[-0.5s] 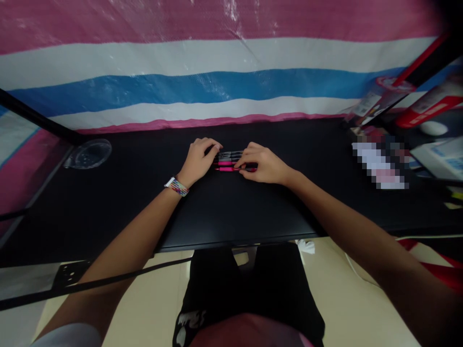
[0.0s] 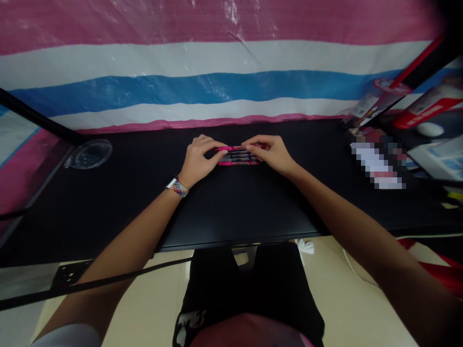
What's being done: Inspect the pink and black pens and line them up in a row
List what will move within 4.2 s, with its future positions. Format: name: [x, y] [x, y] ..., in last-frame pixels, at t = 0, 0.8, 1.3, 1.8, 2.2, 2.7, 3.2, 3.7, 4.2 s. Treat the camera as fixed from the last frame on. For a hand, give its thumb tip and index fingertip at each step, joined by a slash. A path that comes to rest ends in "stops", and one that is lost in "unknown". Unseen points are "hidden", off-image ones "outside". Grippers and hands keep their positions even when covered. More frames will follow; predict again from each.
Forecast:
pink pen: [236, 148] [236, 143] [236, 142] [236, 136] [235, 144] [236, 143] [236, 143] [236, 142] [235, 137]
left hand: [228, 151]/[228, 150] [224, 146]/[223, 142] [221, 144]/[218, 143] [214, 140]/[216, 137] [217, 139]/[216, 154] [225, 148]/[220, 130] [221, 142]/[223, 146] [223, 146]/[223, 144] [219, 140]/[220, 137]
right hand: [244, 148]/[242, 147] [249, 143]/[247, 138] [251, 145]/[249, 138] [260, 136]/[258, 130] [249, 146]/[247, 140] [249, 145]/[248, 139] [249, 145]/[247, 139] [252, 142]/[246, 135] [258, 130]/[241, 130]

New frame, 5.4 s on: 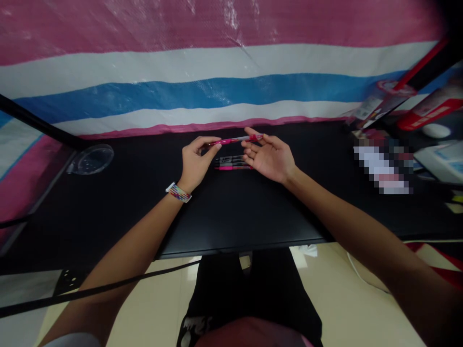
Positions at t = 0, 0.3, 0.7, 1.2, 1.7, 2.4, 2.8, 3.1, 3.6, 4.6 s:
pink pen: [237, 140] [237, 140] [237, 140] [236, 142] [237, 152] [237, 155] [236, 154] [237, 154] [237, 157] hidden
left hand: [222, 144]/[221, 140] [221, 144]/[221, 140] [222, 144]/[221, 140] [222, 146]/[222, 141] [219, 155]/[224, 151] [218, 154]/[224, 152] [218, 153]/[223, 150] [219, 144]/[223, 137] [223, 151]/[230, 150] [237, 164]/[236, 163]
right hand: [261, 132]/[246, 129] [260, 134]/[246, 129] [261, 132]/[244, 130] [254, 138]/[249, 137] [255, 154]/[244, 152] [251, 157]/[239, 158] [251, 154]/[242, 149] [251, 150]/[245, 139] [249, 153]/[241, 152] [240, 165]/[233, 162]

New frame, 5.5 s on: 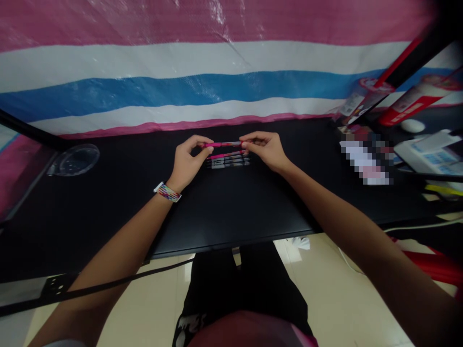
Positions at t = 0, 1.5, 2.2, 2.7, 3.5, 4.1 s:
left hand: [217, 146]/[214, 147] [206, 140]/[205, 142] [207, 140]/[208, 135] [210, 145]/[205, 132] [214, 145]/[214, 142] [213, 145]/[212, 141]
right hand: [239, 145]/[240, 141] [249, 138]/[250, 132] [241, 142]/[241, 138] stops

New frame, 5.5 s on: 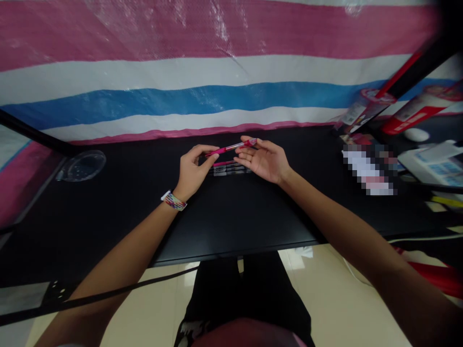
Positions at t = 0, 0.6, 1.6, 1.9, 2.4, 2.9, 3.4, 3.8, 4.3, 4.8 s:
pink pen: [232, 147] [232, 147] [230, 152] [232, 158] stops
left hand: [220, 155]/[219, 149] [218, 154]/[219, 149] [216, 154]/[217, 149] [215, 159]/[218, 156] [215, 160]/[220, 160] [216, 155]/[218, 148] [216, 153]/[220, 151] [213, 151]/[216, 152] [215, 153]/[216, 154] [230, 165]/[228, 165]
right hand: [255, 139]/[242, 138] [255, 140]/[242, 139] [245, 149]/[241, 148] [243, 156]/[236, 157] [245, 157]/[236, 159] [246, 145]/[240, 144] [248, 146]/[240, 146] [235, 168]/[233, 173] [230, 182]/[229, 180] [235, 168]/[233, 168]

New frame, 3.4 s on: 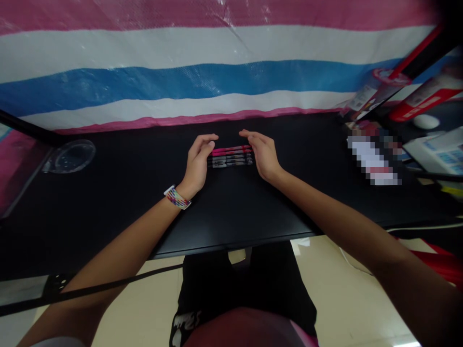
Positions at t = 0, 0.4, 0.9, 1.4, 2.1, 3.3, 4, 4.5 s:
black pen: [231, 164] [231, 164] [230, 168] [232, 155] [229, 144] [226, 137] stops
left hand: [213, 141]/[217, 140] [210, 140]/[213, 141] [212, 142]/[213, 143] [228, 155]/[226, 155] [215, 144]/[217, 148] [204, 131]/[204, 150] [206, 137]/[206, 150] [208, 138]/[209, 129]
right hand: [247, 135]/[239, 135] [233, 158]/[231, 164] [228, 173]/[227, 171] [234, 158]/[231, 158] [240, 143]/[240, 138] [245, 137]/[244, 132] stops

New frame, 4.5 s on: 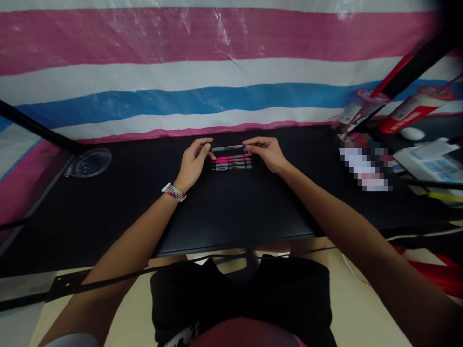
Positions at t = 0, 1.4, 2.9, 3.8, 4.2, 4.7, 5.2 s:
left hand: [213, 147]/[213, 140] [216, 150]/[217, 147] [218, 151]/[218, 149] [212, 155]/[214, 153] stops
right hand: [245, 148]/[244, 143] [252, 140]/[245, 136] [254, 139]/[245, 138] [248, 150]/[244, 152] [250, 152]/[244, 153] [236, 168]/[236, 171] [235, 173]/[233, 174]

